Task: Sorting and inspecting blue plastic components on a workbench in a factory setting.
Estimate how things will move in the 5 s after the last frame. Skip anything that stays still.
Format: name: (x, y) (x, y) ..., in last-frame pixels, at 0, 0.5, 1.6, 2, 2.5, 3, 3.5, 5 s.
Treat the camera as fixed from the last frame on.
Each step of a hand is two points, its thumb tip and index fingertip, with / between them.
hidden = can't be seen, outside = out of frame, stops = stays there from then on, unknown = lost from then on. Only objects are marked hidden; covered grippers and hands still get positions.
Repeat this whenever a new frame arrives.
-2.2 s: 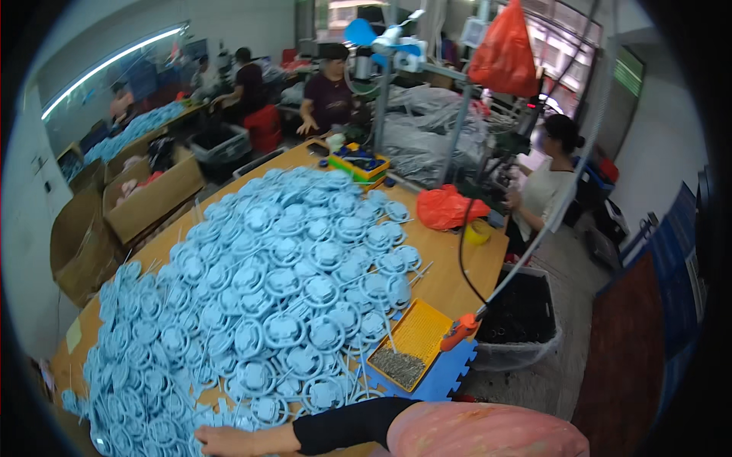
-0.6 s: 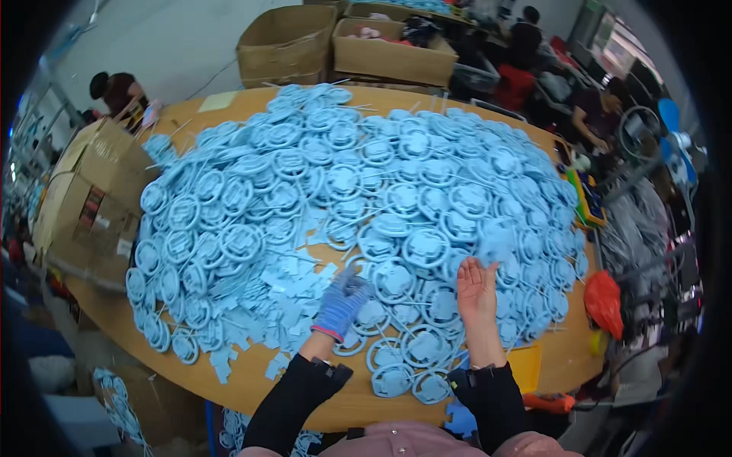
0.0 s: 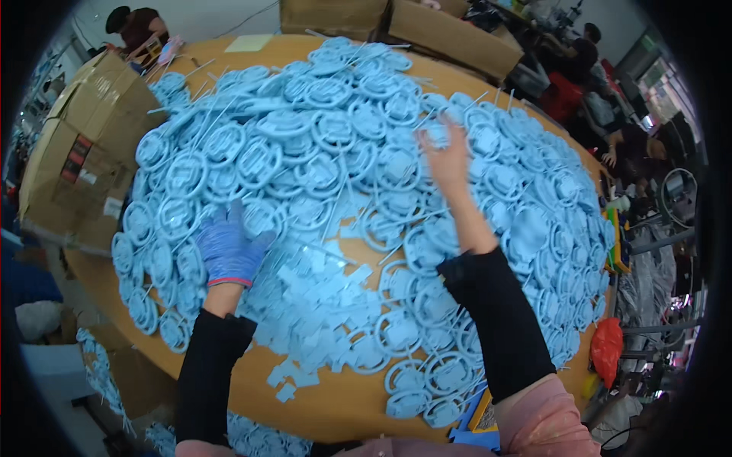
blue plastic wheel with rod: (435, 135) (535, 132) hidden hidden hidden hidden hidden hidden
blue plastic wheel with rod: (261, 221) (279, 209) (225, 360) (241, 380) (270, 365) (325, 351) (366, 346) hidden
blue plastic wheel with rod: hidden hidden (367, 232) (320, 265) stops
small blue plastic cover: hidden hidden hidden hidden hidden (334, 341) (371, 321) hidden
left hand: (270, 234)/(235, 202) (285, 229)/(255, 186) (219, 369)/(200, 315) (259, 387)/(219, 350) (274, 361)/(241, 336) (312, 348)/(295, 323) (374, 344)/(341, 303) (254, 284)/(224, 257)
right hand: (429, 141)/(451, 122) (524, 134)/(518, 131) (373, 241)/(375, 233) (368, 265)/(372, 251) (347, 296)/(352, 285) (346, 342)/(345, 338) (386, 331)/(387, 309) (481, 322)/(473, 305)

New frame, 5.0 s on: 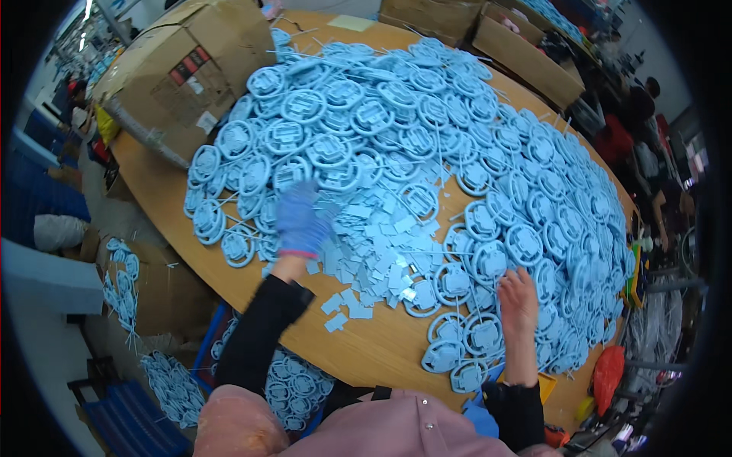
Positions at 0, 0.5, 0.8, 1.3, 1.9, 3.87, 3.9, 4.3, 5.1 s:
blue plastic wheel with rod: (294, 175) (327, 197) (356, 248) (360, 246) (352, 314) (395, 263) (398, 264) (562, 257) hidden
blue plastic wheel with rod: hidden hidden (290, 227) (290, 227) (290, 227) (290, 227) (290, 227) (286, 224) (366, 251)
blue plastic wheel with rod: (421, 295) (421, 295) (421, 295) (450, 305) (434, 235) stops
small blue plastic cover: hidden hidden hidden hidden (404, 237) (398, 264) (400, 266) hidden hidden
left hand: (339, 212)/(317, 183) (334, 216)/(315, 185) (365, 271)/(359, 238) (366, 257)/(356, 210) (320, 307)/(347, 287) (406, 278)/(383, 245) (408, 281)/(384, 246) (287, 230)/(262, 230) (366, 259)/(351, 245)
right hand: (523, 278)/(516, 268) (393, 230)/(410, 202) (415, 285)/(423, 267) (451, 310)/(446, 297) (407, 256)/(411, 245) (409, 264)/(411, 259) (412, 268)/(415, 263) (472, 280)/(469, 269) (414, 271)/(417, 268)

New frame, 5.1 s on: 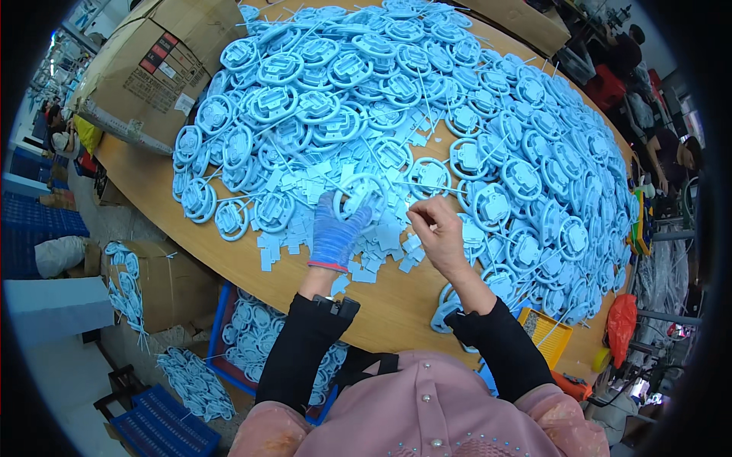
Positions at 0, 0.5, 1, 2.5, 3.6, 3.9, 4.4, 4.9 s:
blue plastic wheel with rod: (360, 200) (341, 220) (380, 220) (520, 175) (520, 175) (520, 175) hidden hidden
blue plastic wheel with rod: (391, 157) (391, 157) (391, 157) (383, 158) (380, 175) (380, 176) (380, 196) (394, 206)
blue plastic wheel with rod: (429, 178) (429, 178) (429, 178) (466, 186) stops
small blue plastic cover: hidden (406, 213) (391, 219) hidden hidden hidden hidden hidden
small blue plastic cover: hidden hidden hidden hidden (416, 165) (398, 185) (389, 202) (399, 205)
left hand: (362, 209)/(344, 196) (337, 220)/(326, 203) (382, 230)/(365, 201) (388, 171)/(389, 131) (370, 172)/(368, 162) (382, 184)/(368, 173) (376, 204)/(361, 183) (404, 219)/(380, 196)
right hand: (413, 216)/(416, 212) (413, 222)/(417, 216) (394, 229)/(403, 211) (461, 200)/(463, 173) (416, 177)/(419, 181) (396, 194)/(395, 202) (401, 196)/(398, 187) (410, 209)/(406, 214)

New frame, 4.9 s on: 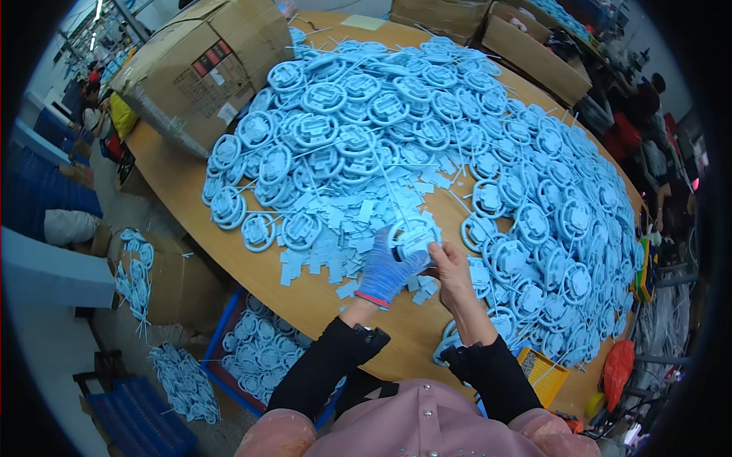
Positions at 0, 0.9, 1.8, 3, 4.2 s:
blue plastic wheel with rod: (301, 230) (298, 230) (382, 241) (400, 247) (412, 264)
small blue plastic cover: hidden (422, 224) (397, 245) (402, 249) (412, 264)
left hand: (422, 253)/(402, 229) (298, 225)/(274, 217) (387, 248)/(368, 211) (410, 267)/(388, 217) (411, 284)/(388, 234)
right hand: (428, 244)/(424, 248) (426, 242)/(432, 228) (404, 242)/(405, 240) (409, 247)/(411, 234) (432, 264)/(434, 258)

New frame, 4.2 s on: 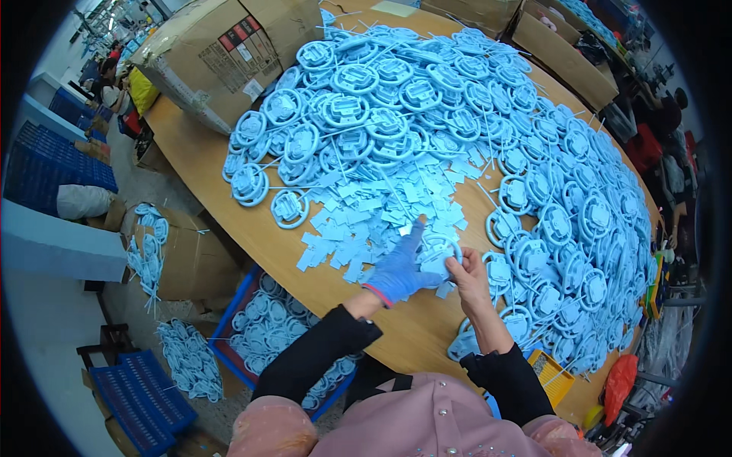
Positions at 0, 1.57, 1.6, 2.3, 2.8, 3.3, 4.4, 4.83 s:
blue plastic wheel with rod: (289, 207) (317, 252) (324, 251) (425, 241) (433, 241) (432, 241) (492, 250) (622, 261)
small blue plastic cover: hidden hidden hidden (431, 236) (429, 233) (427, 239) (485, 251) hidden
left hand: (436, 273)/(417, 220) (327, 211)/(323, 205) (328, 208)/(325, 202) (393, 196)/(387, 194) (393, 204)/(388, 202) (392, 200)/(385, 194) (491, 266)/(474, 230) (397, 146)/(367, 123)
right hand: (458, 255)/(460, 249) (426, 232)/(425, 228) (431, 231)/(430, 227) (438, 240)/(438, 228) (436, 242)/(440, 235) (437, 242)/(447, 227) (497, 253)/(499, 245) (504, 249)/(503, 235)

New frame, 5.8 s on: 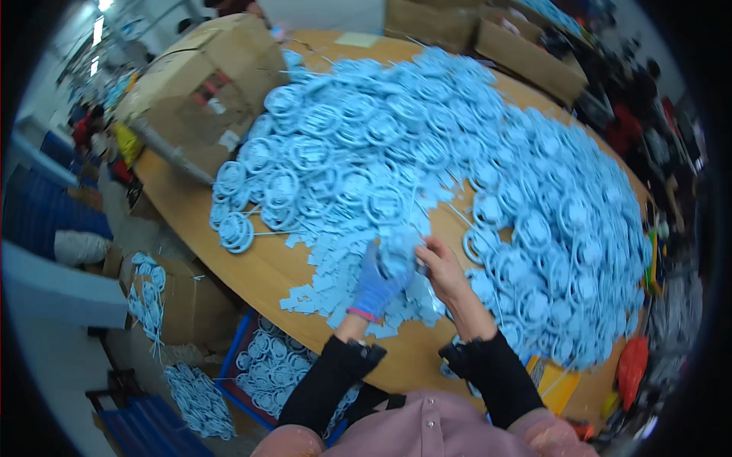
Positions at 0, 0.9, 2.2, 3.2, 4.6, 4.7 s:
blue plastic wheel with rod: (399, 251) (386, 275) hidden hidden hidden hidden
blue plastic wheel with rod: (385, 205) (385, 205) (391, 213) (393, 271) (427, 261) (427, 260)
small blue plastic cover: (411, 246) (398, 265) hidden hidden hidden hidden
small blue plastic cover: hidden hidden (421, 289) (410, 266) (432, 267) (432, 266)
left hand: (405, 266)/(387, 244) (395, 274)/(383, 260) (403, 206)/(380, 185) (403, 274)/(383, 260) (429, 263)/(425, 249) (428, 262)/(421, 250)
right hand: (418, 253)/(417, 247) (415, 271)/(425, 256) (426, 296)/(429, 285) (412, 273)/(416, 263) (443, 262)/(443, 254) (443, 262)/(442, 255)

